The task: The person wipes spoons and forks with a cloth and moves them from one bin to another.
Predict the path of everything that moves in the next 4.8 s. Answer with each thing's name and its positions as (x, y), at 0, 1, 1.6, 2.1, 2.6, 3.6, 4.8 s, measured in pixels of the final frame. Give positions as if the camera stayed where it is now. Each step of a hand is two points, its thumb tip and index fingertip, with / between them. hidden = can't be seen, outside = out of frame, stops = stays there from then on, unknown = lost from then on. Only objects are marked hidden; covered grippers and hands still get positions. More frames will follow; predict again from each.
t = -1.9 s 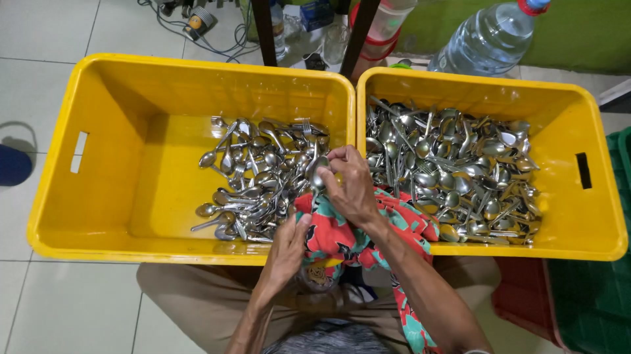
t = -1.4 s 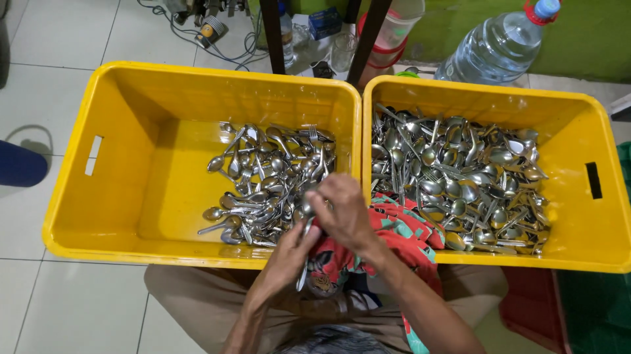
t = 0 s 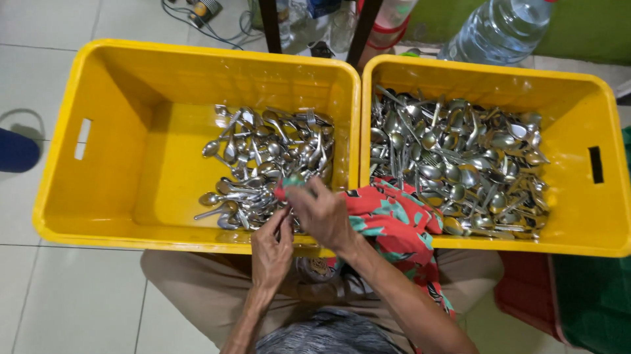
red floral cloth: (392, 228) (398, 232) (398, 232) (394, 237) (401, 235) (397, 224) (408, 228)
steel spoon: (289, 209) (309, 241) (297, 223) (226, 172) hidden hidden hidden
left hand: (289, 220)/(294, 209) (296, 174)/(320, 163) (267, 176)/(294, 178) (206, 159)/(222, 155) (290, 207)/(327, 208) (209, 155)/(204, 158) (212, 141)/(211, 141)
right hand: (291, 201)/(286, 190) (299, 200)/(303, 203) (308, 205)/(302, 200) (305, 228)/(302, 225) (354, 199)/(339, 196) (369, 171)/(359, 178) (361, 169)/(359, 176)

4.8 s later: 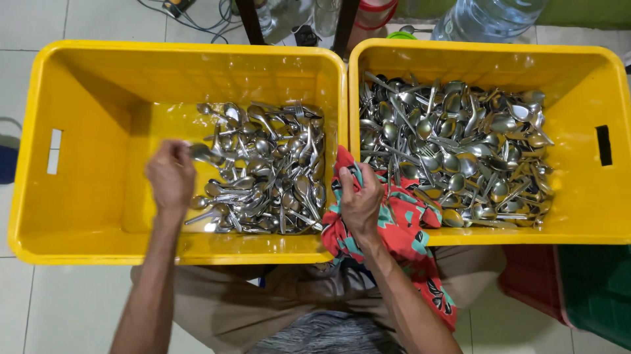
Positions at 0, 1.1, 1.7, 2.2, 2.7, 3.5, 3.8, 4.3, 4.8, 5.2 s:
red floral cloth: (396, 228) (385, 225) (381, 223) (382, 228) (383, 227) (381, 234) (384, 231) (379, 224) stops
steel spoon: (197, 151) (279, 200) (269, 183) (265, 184) (271, 166) (280, 195) (263, 182) (266, 205) (264, 197) (249, 196)
left hand: (184, 146)/(183, 146) (247, 163)/(250, 172) (247, 148)/(250, 155) (242, 150)/(247, 157) (249, 158)/(255, 160) (260, 179)/(281, 173) (254, 190)/(269, 189) (268, 210)/(277, 220) (261, 209)/(275, 212) (255, 205)/(265, 211)
right hand: (344, 167)/(344, 174) (289, 190)/(278, 187) (280, 198)/(287, 211) (286, 205)/(301, 220) (290, 198)/(291, 212) (279, 204)/(278, 212) (298, 189)/(298, 176) (267, 191)/(271, 188) (295, 162)/(299, 153) (290, 177)/(291, 180)

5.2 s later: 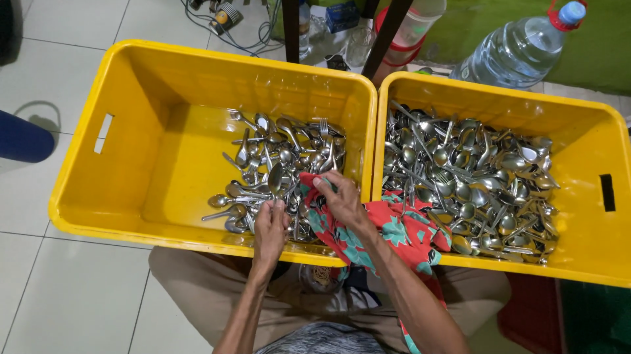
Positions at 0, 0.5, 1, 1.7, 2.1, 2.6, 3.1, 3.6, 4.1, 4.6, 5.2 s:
red floral cloth: (392, 234) (392, 236) (396, 230) (399, 231) (399, 232) (398, 229) (400, 229) (398, 229) (374, 237) (406, 238) (382, 240)
steel spoon: (274, 195) (279, 197) (290, 200) (300, 205) (295, 203) (298, 202) (294, 202) (294, 206) (298, 189) (328, 196) (377, 154)
left hand: (280, 204)/(287, 211) (288, 206)/(293, 205) (292, 209)/(301, 218) (295, 213)/(303, 226) (289, 207)/(295, 225) (292, 213)/(299, 226) (294, 210)/(299, 221) (299, 213)/(300, 218) (302, 207)/(311, 209) (326, 209)/(337, 199) (307, 203)/(320, 207)
right hand: (316, 182)/(315, 186) (302, 205)/(302, 206) (296, 200)/(297, 190) (308, 200)/(307, 193) (300, 193)/(304, 195) (306, 192)/(301, 194) (305, 194)/(297, 188) (307, 192)/(297, 185) (347, 179)/(339, 189) (338, 205)/(341, 183) (387, 159)/(385, 153)

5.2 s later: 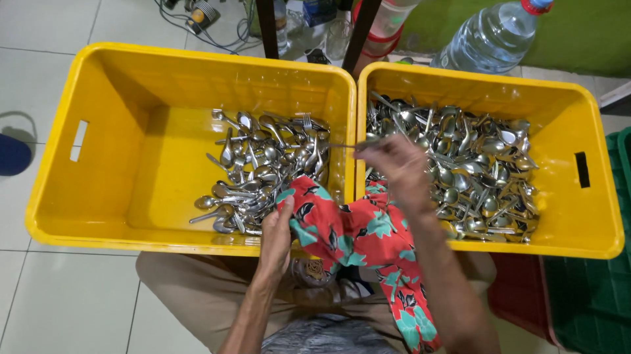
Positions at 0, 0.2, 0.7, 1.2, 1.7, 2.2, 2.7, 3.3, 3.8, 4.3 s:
red floral cloth: (367, 231) (384, 229) (350, 232) (361, 243) (356, 240) (381, 233) (383, 227) (383, 225) (381, 227) (384, 233)
steel spoon: (355, 147) (302, 205) (333, 233) (331, 193) (342, 199) (262, 188) (289, 208) (291, 215) (305, 240) (284, 238)
left hand: (291, 199)/(305, 203) (286, 198)/(300, 206) (287, 198)/(301, 197) (326, 214)/(330, 227) (296, 219)/(309, 204) (269, 201)/(286, 198) (281, 220)/(290, 240) (291, 227)/(296, 231) (283, 218)/(290, 227) (250, 189)/(274, 180)
right hand: (365, 150)/(363, 145) (307, 219)/(305, 215) (344, 220)/(339, 220) (339, 158)/(339, 171) (353, 150)/(344, 158) (303, 238)/(293, 217) (305, 189)/(297, 166) (297, 188)/(303, 189) (296, 207)/(290, 205) (299, 210)/(299, 194)

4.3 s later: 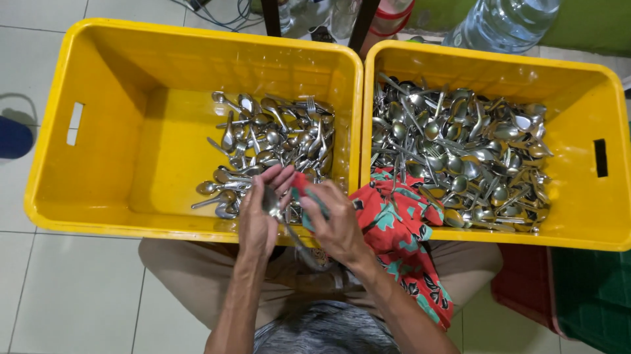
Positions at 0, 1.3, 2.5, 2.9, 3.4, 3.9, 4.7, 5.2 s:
red floral cloth: (392, 224) (362, 224) (395, 234) (401, 248) (342, 234) (370, 232) (384, 227) (378, 231)
steel spoon: (288, 228) (294, 260) hidden hidden hidden (284, 185) (299, 197) (295, 200)
left hand: (252, 177)/(278, 167) (318, 202)/(326, 195) (339, 228)/(348, 208) (376, 256)/(387, 244) (277, 148)/(310, 157) (271, 146)/(289, 162) (295, 208)/(306, 202) (289, 213)/(292, 201)
right hand: (304, 200)/(303, 183) (360, 194)/(349, 188) (415, 236)/(411, 214) (473, 247)/(420, 181) (330, 189)/(316, 187) (302, 233)/(294, 229) (308, 182)/(313, 180) (315, 166)/(318, 165)

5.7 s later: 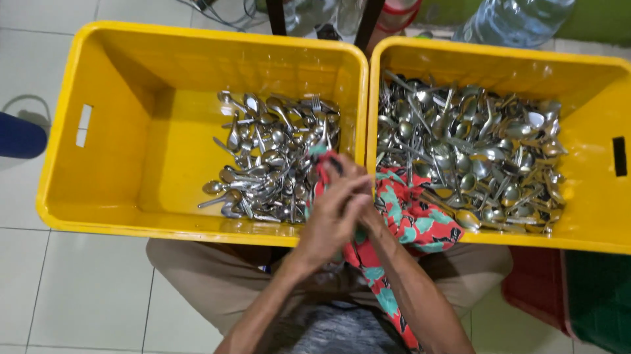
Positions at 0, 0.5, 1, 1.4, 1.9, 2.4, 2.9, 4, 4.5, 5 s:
red floral cloth: (394, 221) (373, 219) (376, 217) (372, 215) (372, 214) (371, 215) (382, 228) (384, 221) stops
steel spoon: (217, 187) (208, 174) (203, 166) (200, 161) (213, 167) (216, 147) (286, 180) (286, 183) stops
left hand: (370, 198)/(371, 173) (242, 166)/(243, 167) (247, 167)/(244, 172) (197, 162)/(192, 163) (210, 178)/(203, 185) (210, 155)/(207, 165) (279, 187)/(286, 194) (285, 189)/(290, 196) (282, 188)/(290, 197) (287, 189)/(291, 203)
right hand: (330, 163)/(329, 161) (337, 170)/(342, 152) (343, 167)/(340, 156) (341, 164)/(340, 157) (341, 165)/(339, 157) (351, 152)/(356, 141) (320, 164)/(316, 154) (305, 164)/(309, 167) (304, 163)/(308, 164) (306, 167)/(306, 169)

